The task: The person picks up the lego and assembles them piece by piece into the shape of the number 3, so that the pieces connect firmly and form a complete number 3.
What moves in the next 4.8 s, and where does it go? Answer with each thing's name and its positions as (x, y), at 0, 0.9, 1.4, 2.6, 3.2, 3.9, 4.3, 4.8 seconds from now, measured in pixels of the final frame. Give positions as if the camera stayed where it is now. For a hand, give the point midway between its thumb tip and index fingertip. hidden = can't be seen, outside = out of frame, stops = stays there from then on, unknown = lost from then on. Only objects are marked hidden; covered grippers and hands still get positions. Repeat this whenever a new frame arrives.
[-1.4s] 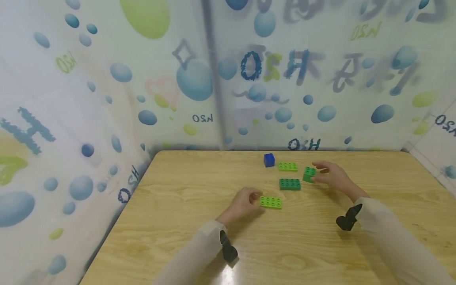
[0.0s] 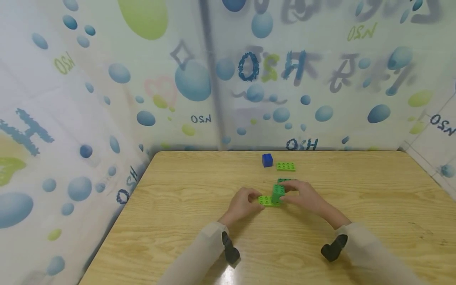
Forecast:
long dark green lego brick: (284, 181) (284, 181) (284, 181) (287, 184) (284, 181) (272, 188) stops
right hand: (275, 190) (272, 196) (271, 196) (288, 183) (285, 180) (273, 187) (271, 190) (271, 191)

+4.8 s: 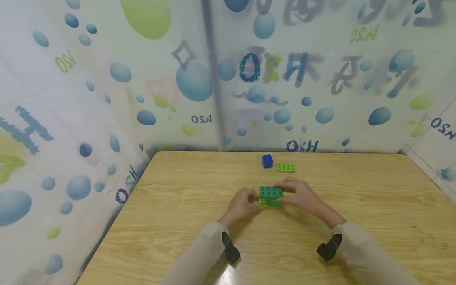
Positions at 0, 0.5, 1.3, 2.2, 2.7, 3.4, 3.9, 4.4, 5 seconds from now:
blue square lego brick: (267, 162) (267, 162) (267, 162) (267, 162) (267, 161) (269, 158) (273, 162) (275, 176) (277, 186)
right hand: (271, 193) (270, 193) (276, 184) (268, 157) (264, 158) (266, 156) (270, 159) (273, 172) (274, 183)

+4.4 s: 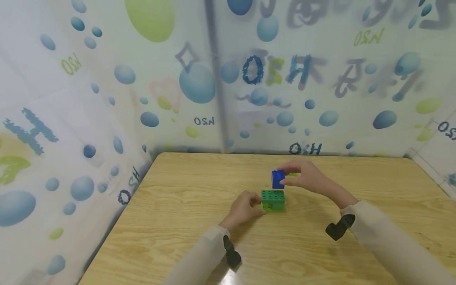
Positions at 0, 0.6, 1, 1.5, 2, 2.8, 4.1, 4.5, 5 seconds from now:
blue square lego brick: (278, 179) (280, 189) (279, 190) stops
lime green flat lego plate: (292, 174) (292, 174) (292, 174) (292, 174) (292, 174) (292, 174) (288, 170) (287, 166) (280, 166)
right hand: (275, 175) (276, 186) (276, 187) (276, 189) (281, 177) (291, 166) (289, 170) (287, 166) (281, 166)

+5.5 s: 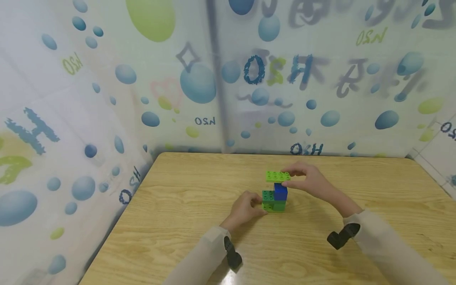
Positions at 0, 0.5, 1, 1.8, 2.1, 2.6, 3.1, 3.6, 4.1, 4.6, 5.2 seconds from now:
lime green flat lego plate: (278, 177) (275, 184) (275, 186) (275, 186) (276, 186) (276, 186) (276, 185) (277, 183) (274, 177) stops
left hand: (261, 208) (261, 208) (261, 208) (261, 207) (260, 203) (259, 198) (262, 199) (263, 198) (264, 195) stops
right hand: (279, 177) (276, 184) (275, 186) (277, 185) (283, 186) (287, 196) (283, 200) (283, 197) (283, 195) stops

